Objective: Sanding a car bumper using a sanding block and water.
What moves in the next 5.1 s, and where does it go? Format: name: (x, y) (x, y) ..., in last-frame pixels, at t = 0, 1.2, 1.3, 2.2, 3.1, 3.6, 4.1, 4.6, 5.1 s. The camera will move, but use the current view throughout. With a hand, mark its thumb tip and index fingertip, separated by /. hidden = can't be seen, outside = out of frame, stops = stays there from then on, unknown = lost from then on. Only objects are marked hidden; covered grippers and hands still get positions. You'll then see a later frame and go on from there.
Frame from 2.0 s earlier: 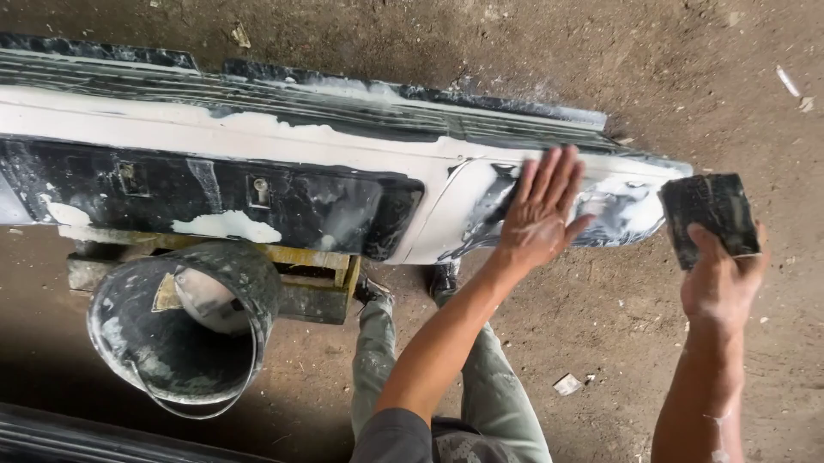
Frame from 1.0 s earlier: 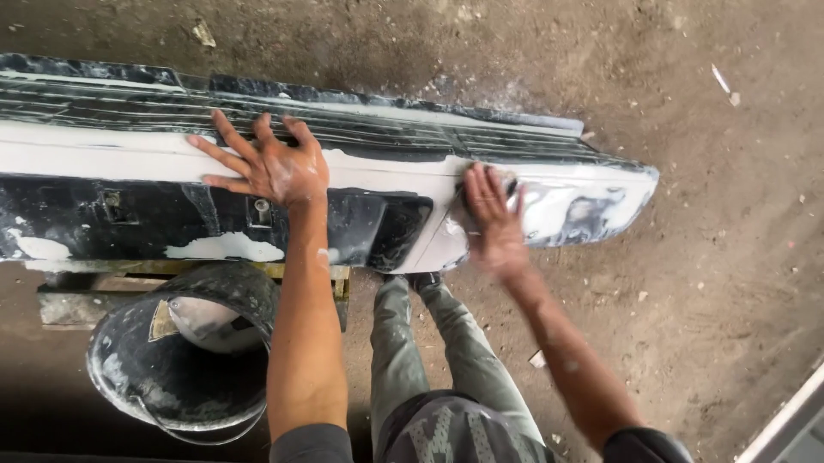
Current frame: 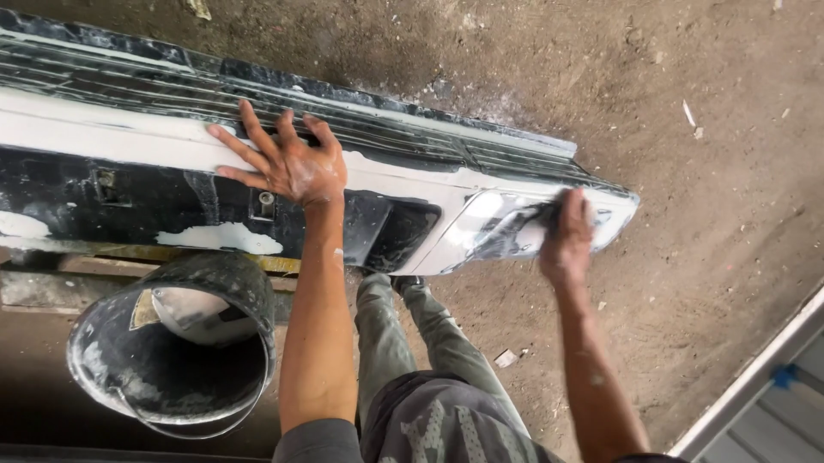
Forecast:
dark sanding block with sandpaper: (566, 216) (547, 214) (494, 209) (540, 208) (608, 217) (591, 212) (547, 203) (540, 206) (593, 213)
right hand: (544, 214)/(552, 186) (546, 219)/(554, 184) (506, 223)/(502, 176) (548, 226)/(532, 184) (593, 217)/(623, 192) (588, 201)/(616, 187) (548, 206)/(562, 185) (546, 226)/(532, 187) (585, 223)/(596, 183)

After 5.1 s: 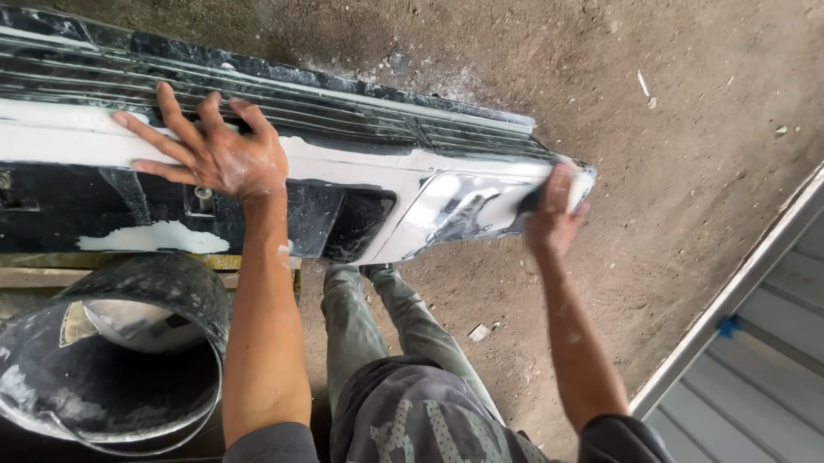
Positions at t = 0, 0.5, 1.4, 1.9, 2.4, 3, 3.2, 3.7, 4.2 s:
dark sanding block with sandpaper: (552, 192) (563, 197) (525, 195) (483, 174) (455, 188) (534, 195) (500, 191) (466, 191) (453, 189)
left hand: (224, 110)/(224, 103) (214, 103)/(214, 99) (205, 99)/(205, 98) (352, 134)/(318, 105) (382, 151)/(345, 124) (377, 160)/(345, 134) stops
right hand: (545, 203)/(554, 161) (541, 198)/(573, 173) (517, 195)/(537, 168) (471, 185)/(476, 155) (461, 199)/(476, 163) (512, 208)/(525, 175) (491, 203)/(499, 163) (450, 203)/(476, 174) (452, 211)/(457, 163)

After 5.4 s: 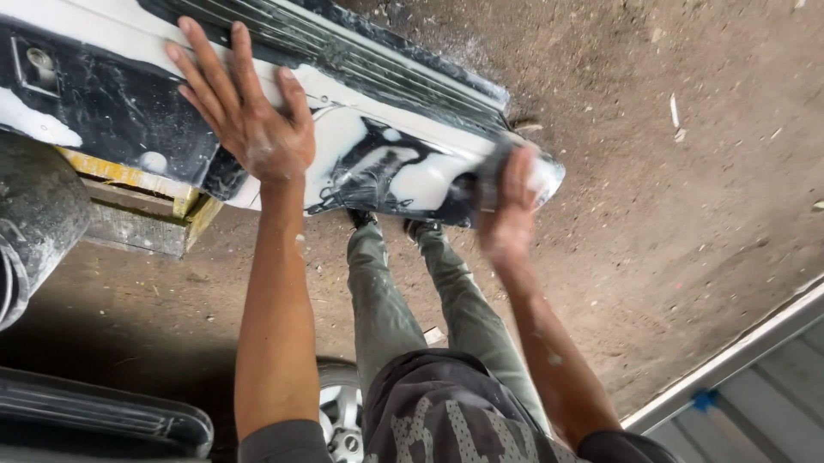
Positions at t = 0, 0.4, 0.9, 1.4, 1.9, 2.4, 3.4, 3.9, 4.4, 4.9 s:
dark sanding block with sandpaper: (502, 174) (565, 176) (577, 162) (590, 148) (603, 132) (580, 128) (630, 178) (660, 147) (622, 129) (593, 150)
left hand: (275, 65)/(238, 20) (253, 40)/outside outside outside outside outside outside (523, 78)/(481, 23) (593, 137)/(574, 113) (587, 161)/(567, 133)
right hand: (486, 184)/(513, 146) (553, 198)/(563, 158) unknown

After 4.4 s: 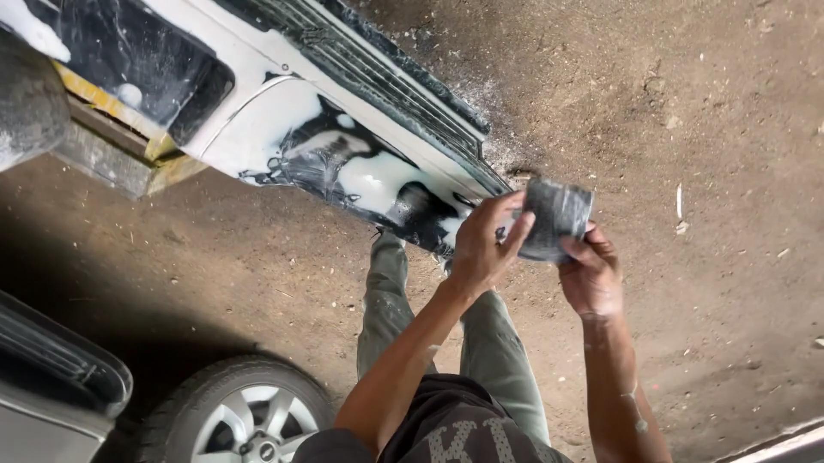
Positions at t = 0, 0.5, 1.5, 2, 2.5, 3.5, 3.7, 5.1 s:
dark sanding block with sandpaper: (556, 220) (529, 230) (460, 149) (400, 108) (412, 140) (438, 187) (289, 94) (372, 102)
left hand: (529, 219)/(521, 194) (520, 237)/(512, 209) (289, 89)/(277, 83) (273, 59)/(235, 45) (279, 70)/(248, 55) (251, 83)/(212, 68) (246, 84)/(212, 71) (252, 91)/(219, 76)
right hand: (569, 240)/(577, 225) (538, 227)/(535, 217) (444, 138)/(451, 137) (386, 101)/(396, 103) (398, 137)/(413, 137) (422, 172)/(425, 161) (292, 98)/(300, 88) (361, 100)/(377, 103)

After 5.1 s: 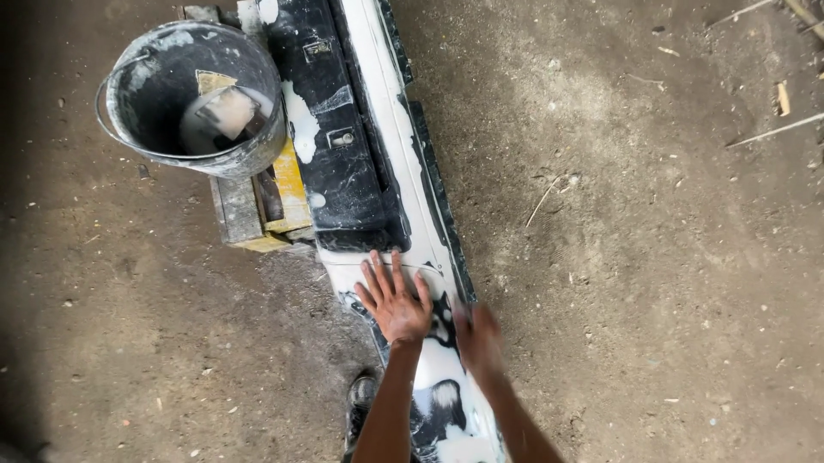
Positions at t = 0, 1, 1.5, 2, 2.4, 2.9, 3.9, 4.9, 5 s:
dark sanding block with sandpaper: (465, 316) (459, 296) (459, 293) (456, 298) (477, 344) (467, 341) (468, 337) (548, 457) (544, 430)
left hand: (418, 277)/(393, 252) (418, 279)/(393, 253) (418, 277)/(393, 251) (416, 280)/(389, 257) (432, 279)/(394, 254) (427, 280)/(391, 255) (425, 277)/(391, 253) (492, 350)/(478, 316) (506, 370)/(496, 336)
right hand: (461, 313)/(465, 318) (454, 295)/(461, 295) (453, 294)/(459, 300) (455, 307)/(461, 312) (471, 341)/(475, 343) (462, 338)/(467, 337) (462, 332)/(464, 332) (541, 439)/(545, 433) (536, 417)/(544, 414)

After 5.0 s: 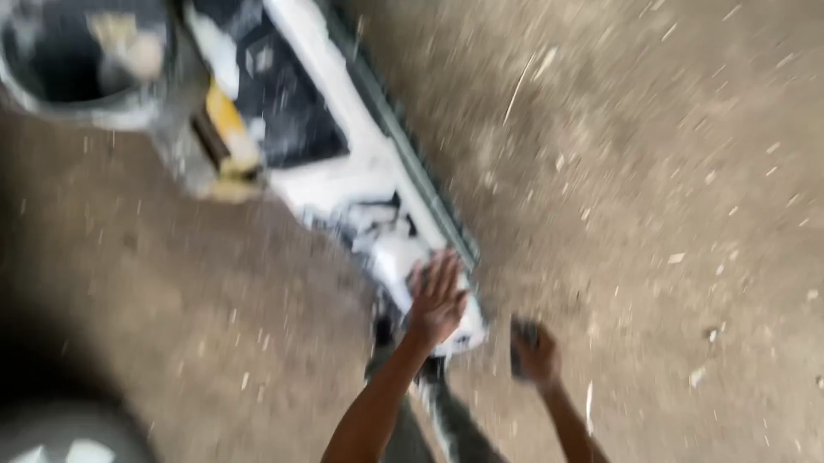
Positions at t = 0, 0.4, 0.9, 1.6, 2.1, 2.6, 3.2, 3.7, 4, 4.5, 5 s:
dark sanding block with sandpaper: (523, 347) (474, 293) (453, 290) (422, 216) (438, 241) (448, 266) (461, 310) (464, 319) (430, 237) (443, 259) (448, 271)
left hand: (468, 291)/(457, 259) (402, 224)/(380, 195) (379, 195)/(348, 171) (378, 198)/(347, 171) (379, 197)/(348, 168) (377, 195)/(345, 166) (376, 189)/(346, 160) (376, 190)/(345, 161) (374, 190)/(343, 163) (373, 179)/(342, 152) (375, 178)/(342, 150)
right hand: (514, 336)/(522, 333) (468, 291)/(472, 297) (446, 281)/(451, 279) (422, 215)/(421, 205) (434, 242)/(431, 232) (445, 264)/(443, 254) (460, 311)/(459, 300) (461, 309)/(459, 290) (429, 244)/(426, 229) (435, 255)/(435, 241) (443, 269)/(441, 256)

